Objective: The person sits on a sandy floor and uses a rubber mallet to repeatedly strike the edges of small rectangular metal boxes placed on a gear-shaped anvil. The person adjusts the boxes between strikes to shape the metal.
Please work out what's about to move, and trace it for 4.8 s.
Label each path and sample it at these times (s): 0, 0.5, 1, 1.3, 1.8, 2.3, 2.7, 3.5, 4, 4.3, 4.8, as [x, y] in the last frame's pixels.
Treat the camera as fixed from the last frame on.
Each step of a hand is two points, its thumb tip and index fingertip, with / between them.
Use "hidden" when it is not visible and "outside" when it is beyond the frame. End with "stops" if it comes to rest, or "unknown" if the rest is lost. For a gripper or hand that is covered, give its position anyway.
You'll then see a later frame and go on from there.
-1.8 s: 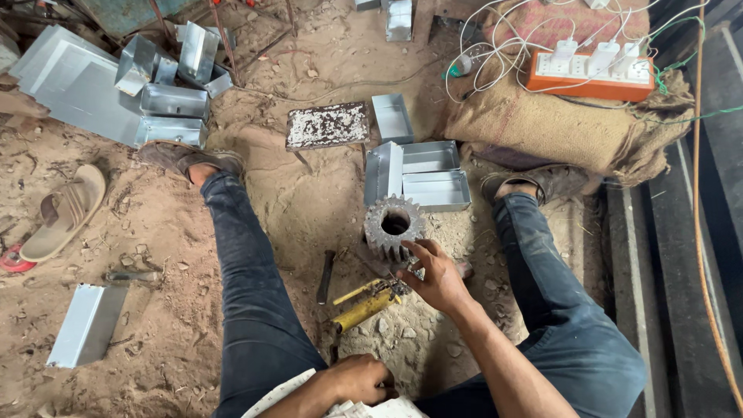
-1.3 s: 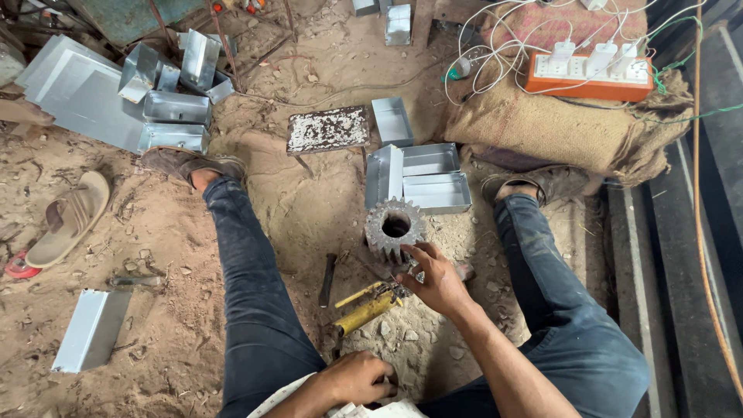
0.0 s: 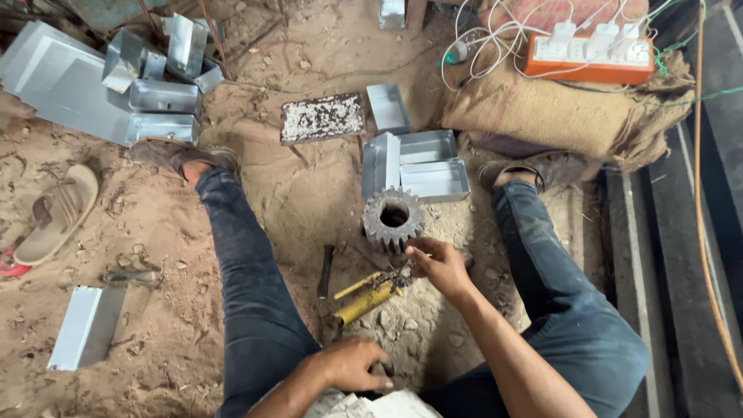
open rectangular sheet-metal box: [381, 164] [381, 164] [381, 164] [381, 164] [381, 164] [381, 164] [388, 176] [418, 184] [383, 226] [384, 222] [402, 229]
left hand: [385, 390]/[386, 376] [369, 384]/[374, 376] [382, 394]/[380, 376] [383, 389]/[382, 375] [381, 348]/[381, 345] [373, 338]/[382, 339] [375, 340]/[381, 343] [380, 341]/[385, 344] [378, 346]/[383, 342] [379, 347]/[384, 342] [378, 337]/[383, 332]
right hand: [409, 251]/[407, 244] [408, 249]/[407, 243] [410, 247]/[409, 240] [437, 233]/[439, 220] [489, 228]/[507, 212] [397, 172]/[410, 172] [396, 184]/[410, 182] [445, 193]/[443, 189] [404, 259]/[392, 205] [407, 258]/[399, 199] [408, 262]/[427, 206]

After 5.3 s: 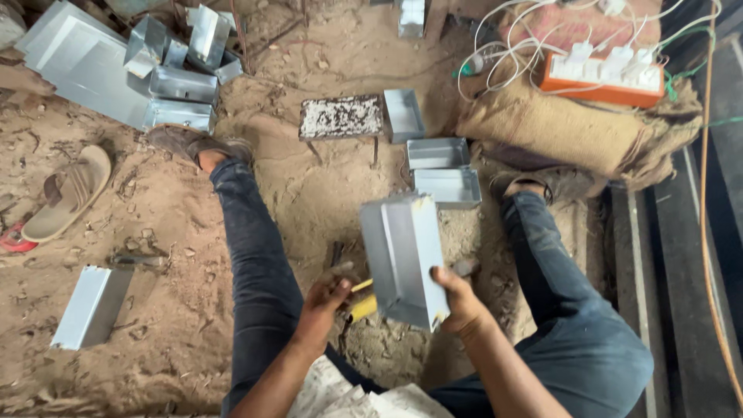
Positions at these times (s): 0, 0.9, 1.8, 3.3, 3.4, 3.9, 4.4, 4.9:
open rectangular sheet-metal box: [404, 261] [354, 276] [341, 281] [408, 200] stops
wooden-handled mallet: [467, 268] hidden [473, 279] [473, 278] [474, 273] [507, 201] [475, 191] [477, 183]
left hand: [348, 280]/[352, 268] [329, 269]/[330, 258] [323, 270]/[336, 257] [390, 194]/[387, 187] [390, 193]/[385, 187] [393, 192]/[386, 179] [392, 194]/[387, 178] [391, 197]/[381, 194]
right hand: [436, 271]/[406, 261] [439, 251]/[429, 246] [467, 281]/[482, 287] [479, 290]/[487, 297] [480, 284]/[490, 295] [508, 226]/[507, 249] [475, 219]/[486, 242] [481, 210]/[484, 228]

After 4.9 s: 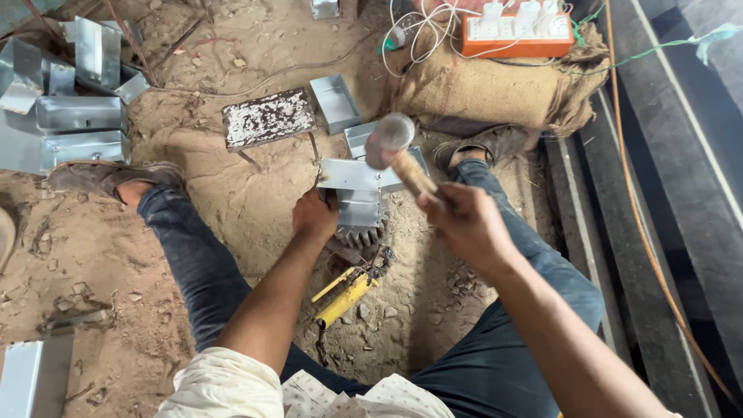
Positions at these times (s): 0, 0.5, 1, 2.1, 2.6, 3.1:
wooden-handled mallet: [410, 171] [397, 180] [403, 179] [410, 164] [418, 176] [430, 244]
right hand: [419, 199]/[425, 216] [411, 207]/[424, 217] [409, 204]/[427, 224] [419, 186]/[425, 205] [426, 199]/[425, 219] [433, 262]/[445, 260]

